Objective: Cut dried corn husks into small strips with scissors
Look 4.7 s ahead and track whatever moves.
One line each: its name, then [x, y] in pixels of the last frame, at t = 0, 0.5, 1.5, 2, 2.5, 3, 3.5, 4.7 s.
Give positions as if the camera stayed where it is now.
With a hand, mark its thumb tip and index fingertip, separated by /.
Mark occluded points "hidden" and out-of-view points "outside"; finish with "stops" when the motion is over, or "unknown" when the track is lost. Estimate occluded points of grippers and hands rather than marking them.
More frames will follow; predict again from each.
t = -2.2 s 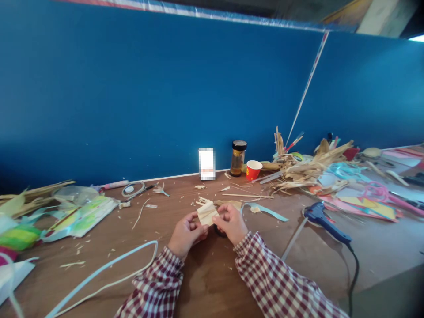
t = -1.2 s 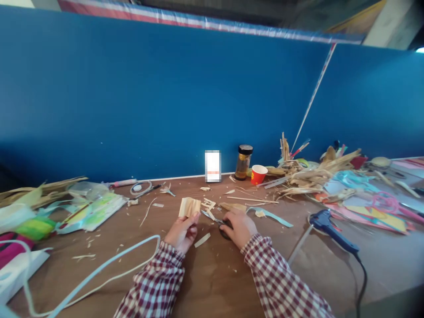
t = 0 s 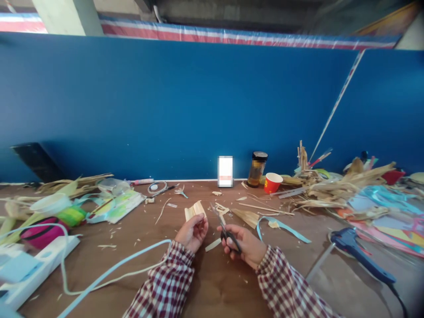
pale square corn husk piece: [195, 211] [194, 211] [193, 210] [193, 211] [194, 211] [195, 212] [195, 211] [216, 222]
left hand: [202, 216]/[201, 214] [200, 214]/[200, 212] [199, 213]/[199, 212] [200, 213]/[200, 212] [202, 215]/[202, 213] [203, 215]/[203, 213] [202, 214]/[202, 212] [225, 228]/[221, 225]
right hand: [225, 240]/[219, 230] [227, 241]/[215, 243] [229, 239]/[218, 242] [229, 238]/[217, 241] [225, 238]/[216, 238] [227, 232]/[218, 238] [228, 231]/[220, 239] [221, 236]/[226, 235]

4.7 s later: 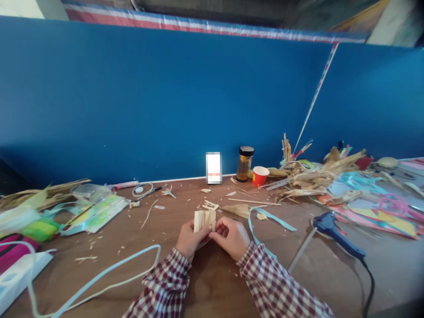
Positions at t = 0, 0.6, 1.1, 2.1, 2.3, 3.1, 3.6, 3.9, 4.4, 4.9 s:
pale square corn husk piece: [205, 220] [192, 212] [191, 210] [213, 215] [212, 214] [213, 217] [215, 218] [215, 219] [211, 223] [212, 225]
narrow corn husk strip: hidden [220, 216] [203, 236] stops
left hand: [213, 226]/[210, 223] [200, 215]/[197, 217] [195, 214]/[193, 213] [213, 225]/[212, 221] [212, 223]/[212, 223] [212, 224]/[208, 225] [213, 224]/[204, 216] [214, 225]/[209, 215] [214, 230]/[210, 218] [216, 235]/[214, 219]
right hand: [210, 234]/[215, 232] [223, 222]/[224, 228] [215, 234]/[213, 235] [218, 221]/[216, 222] [218, 220]/[216, 222] [216, 222]/[219, 221] [219, 220]/[229, 217] [219, 222]/[229, 218] [222, 217]/[223, 214] [217, 222]/[222, 216]

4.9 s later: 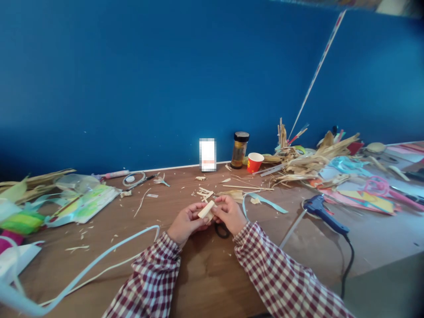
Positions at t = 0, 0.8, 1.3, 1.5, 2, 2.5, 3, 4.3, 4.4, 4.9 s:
pale square corn husk piece: [207, 210] [197, 208] [176, 198] [177, 197] [174, 198] [172, 198] [174, 197] stops
black-handled scissors: [219, 227] [219, 227] [219, 227] [212, 215] [216, 216] [218, 210] [201, 225] stops
left hand: [211, 219]/[209, 205] [205, 213]/[203, 203] [183, 200]/[181, 199] stops
right hand: [212, 207]/[217, 201] [215, 206]/[218, 204] [213, 226]/[219, 220] [215, 223]/[220, 220] [224, 223]/[221, 218] [217, 213]/[215, 202] [204, 232]/[199, 229] [207, 226]/[202, 229] stops

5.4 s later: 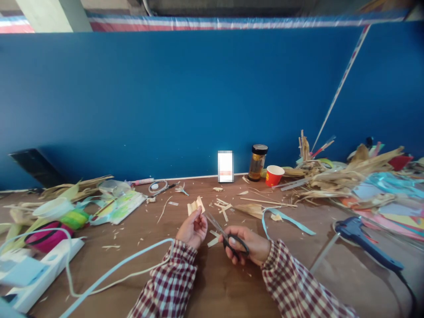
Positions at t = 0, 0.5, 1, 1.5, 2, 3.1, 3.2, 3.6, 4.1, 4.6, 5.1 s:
pale square corn husk piece: [195, 207] [197, 207] [195, 209] [195, 209] [190, 207] [211, 214] [217, 217] [210, 212] [216, 216] [217, 216] [198, 206]
black-handled scissors: [225, 236] [224, 233] [225, 233] [227, 232] [237, 221] [240, 240] stops
left hand: [200, 209]/[199, 208] [203, 210]/[201, 209] [202, 210]/[201, 210] [202, 210]/[200, 209] [196, 208]/[195, 207] [219, 217]/[214, 212] [225, 222]/[220, 214] [219, 215]/[214, 213] [223, 219]/[219, 216] [222, 219]/[219, 216] [204, 208]/[199, 207]
right hand: [228, 239]/[221, 241] [227, 235]/[220, 237] [227, 231]/[221, 236] [229, 229]/[222, 237] [235, 232]/[236, 219] [226, 228]/[232, 220] [223, 233]/[229, 224] [237, 216]/[236, 223] [229, 224]/[230, 227] [231, 221]/[231, 229] [230, 225]/[232, 230]

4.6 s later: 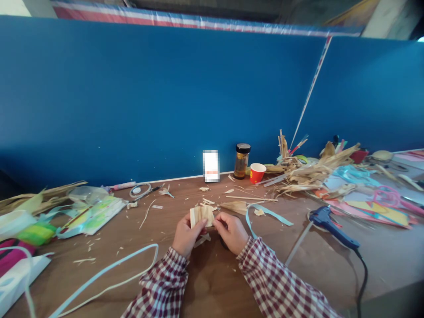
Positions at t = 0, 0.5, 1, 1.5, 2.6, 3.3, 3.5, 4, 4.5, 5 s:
pale square corn husk piece: [202, 216] [182, 207] [201, 215] [203, 220] [212, 213] [212, 215] [212, 215] [214, 214] [214, 216] [214, 217]
thin corn husk sliver: hidden [211, 217] [208, 230] hidden hidden hidden hidden hidden hidden hidden
left hand: [207, 219]/[204, 216] [189, 209]/[184, 208] [202, 216]/[201, 213] [203, 216]/[202, 218] [208, 219]/[207, 221] [211, 223]/[206, 225] [211, 224]/[206, 225] [213, 225]/[209, 223] [209, 222]/[210, 215] [213, 227]/[212, 218]
right hand: [215, 220]/[216, 228] [215, 224]/[217, 229] [215, 224]/[213, 211] [210, 231]/[209, 233] [216, 219]/[212, 220] [216, 220]/[218, 220] [216, 221]/[217, 220] [218, 218]/[218, 215] [219, 219]/[222, 208] [218, 221]/[221, 208]

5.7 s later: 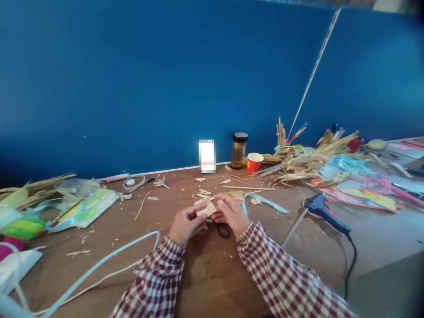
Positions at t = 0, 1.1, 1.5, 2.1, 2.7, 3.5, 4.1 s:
pale square corn husk piece: [205, 208] [205, 208] [207, 211] [206, 217] [205, 212] stops
right hand: [217, 202]/[215, 198] [214, 205]/[215, 200] [214, 208]/[219, 200] [214, 212]/[217, 200] [212, 212]/[215, 200] [213, 215]/[217, 201] [214, 211]/[217, 200]

